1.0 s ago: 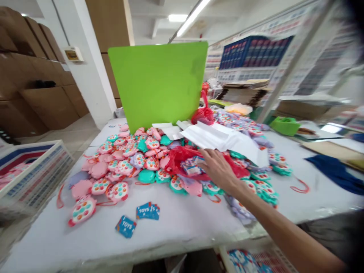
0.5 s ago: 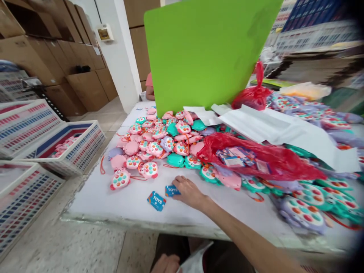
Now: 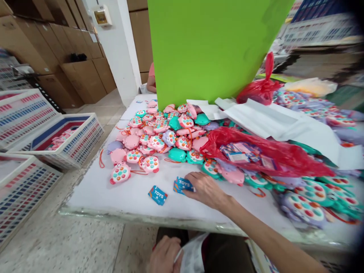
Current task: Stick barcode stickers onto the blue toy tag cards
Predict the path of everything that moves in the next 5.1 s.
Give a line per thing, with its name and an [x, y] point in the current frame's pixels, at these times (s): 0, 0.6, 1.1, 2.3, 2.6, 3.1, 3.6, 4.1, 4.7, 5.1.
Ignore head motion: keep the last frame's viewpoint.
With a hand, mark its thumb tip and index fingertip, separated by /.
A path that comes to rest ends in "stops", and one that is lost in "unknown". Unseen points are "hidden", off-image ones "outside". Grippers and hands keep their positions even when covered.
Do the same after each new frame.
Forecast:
white barcode sticker sheet: [192, 255] [193, 251] [201, 256] [198, 258] [197, 265] [196, 265] [204, 264] [207, 266] [193, 266] outside
blue TOYS tag card: hidden [232, 204] [233, 205] [238, 206] [243, 207] [245, 208] [242, 207] [238, 212] stops
left hand: [177, 251]/[184, 250] [187, 215]/[188, 220] [195, 229]/[196, 236] [199, 233]/[199, 236] [198, 236]/[197, 239] [194, 234]/[194, 236] [200, 238]/[201, 244] [207, 244]/[208, 249] [196, 238]/[197, 242] [198, 244]/[199, 247]
right hand: [187, 191]/[188, 184] [235, 209]/[229, 198] [227, 212]/[222, 199] [241, 226]/[230, 207] [241, 233]/[235, 211] [222, 230]/[211, 214] [248, 233]/[240, 211] [245, 239]/[235, 216] [233, 238]/[223, 214] [239, 261]/[226, 238]

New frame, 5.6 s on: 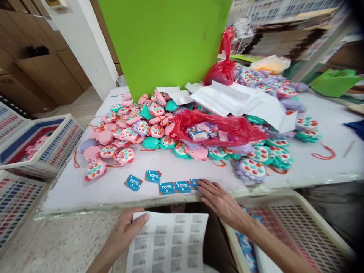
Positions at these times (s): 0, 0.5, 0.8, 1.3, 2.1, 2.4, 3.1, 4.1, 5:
white barcode sticker sheet: [168, 244] [172, 242] [175, 250] [175, 260] [174, 264] [176, 259] [178, 263] [181, 263] [186, 263]
left hand: [145, 215]/[142, 212] [149, 207]/[149, 218] [147, 213]/[147, 210] [173, 221]/[177, 230] [170, 226]/[171, 235] [169, 222]/[168, 234] [176, 231]/[180, 235] [178, 226]/[180, 236] [180, 231]/[183, 240]
right hand: [202, 197]/[195, 186] [194, 208]/[191, 208] [189, 214]/[187, 220] [185, 222]/[181, 227] [188, 225]/[182, 222] [191, 230]/[183, 225] [183, 228]/[184, 234] [194, 234]/[185, 228] [193, 235]/[184, 232]

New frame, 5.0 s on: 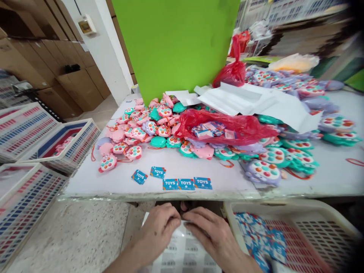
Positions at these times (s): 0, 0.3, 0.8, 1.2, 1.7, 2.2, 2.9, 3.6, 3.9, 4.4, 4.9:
white barcode sticker sheet: [181, 249] [176, 253] [170, 260] [161, 254] [161, 251] [167, 238] [171, 232] [174, 232] stops
white barcode sticker: hidden hidden hidden hidden [170, 224] [172, 183] stops
left hand: [178, 219]/[180, 229] [176, 219]/[177, 229] [168, 221]/[170, 229] [164, 217]/[166, 225] [160, 214]/[161, 224] [160, 213]/[166, 215] [163, 211]/[169, 214] [165, 211]/[172, 212] [168, 210]/[174, 209] [171, 212]/[176, 208] [168, 213]/[176, 207]
right hand: [190, 224]/[181, 221] [189, 228]/[180, 225] [189, 235]/[178, 226] [183, 234]/[173, 221] [184, 228]/[177, 227] [173, 179]/[172, 182] [171, 181]/[170, 184] [171, 181]/[171, 184] [171, 181]/[171, 185] [172, 181]/[168, 175] [172, 178]/[172, 167]

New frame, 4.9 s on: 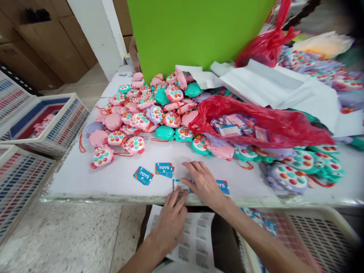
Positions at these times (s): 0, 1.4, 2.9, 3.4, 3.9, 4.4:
white barcode sticker sheet: [187, 239] [189, 253] [203, 250] [206, 253] [200, 251] [204, 256]
left hand: [178, 217]/[186, 210] [189, 213]/[185, 228] [195, 217]/[190, 227] [200, 223]/[189, 237] [193, 215]/[183, 230] [204, 225]/[200, 234]
right hand: [182, 178]/[182, 165] [213, 222]/[207, 213] [216, 218]/[214, 222] [219, 215]/[221, 230] [225, 236]/[210, 224] [214, 224]/[209, 227]

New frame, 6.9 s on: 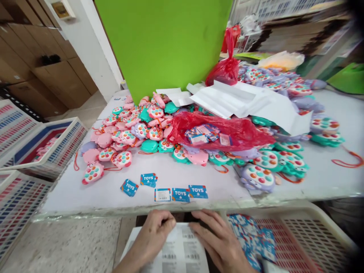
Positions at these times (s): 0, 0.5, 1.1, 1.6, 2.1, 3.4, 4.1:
white barcode sticker sheet: [175, 250] [181, 237] [170, 231] [168, 228] [169, 230] [168, 233] [167, 234]
white barcode sticker: [188, 228] [200, 200] [182, 195] stops
left hand: [176, 218]/[174, 230] [174, 225]/[181, 232] [175, 222]/[179, 225] [174, 219]/[180, 225] [176, 221]/[181, 225] [176, 225]/[183, 223] [176, 226]/[184, 222]
right hand: [201, 234]/[190, 224] [204, 195]/[203, 198] [184, 189]/[183, 194] [182, 189]/[182, 195] [184, 190]/[182, 195] [184, 190]/[183, 194] [186, 190]/[186, 175]

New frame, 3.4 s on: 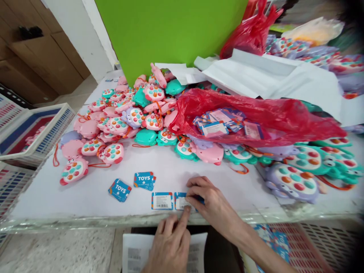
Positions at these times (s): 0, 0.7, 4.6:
right hand: [189, 196]/[187, 202] [192, 197]/[191, 176] [120, 195]/[118, 184]

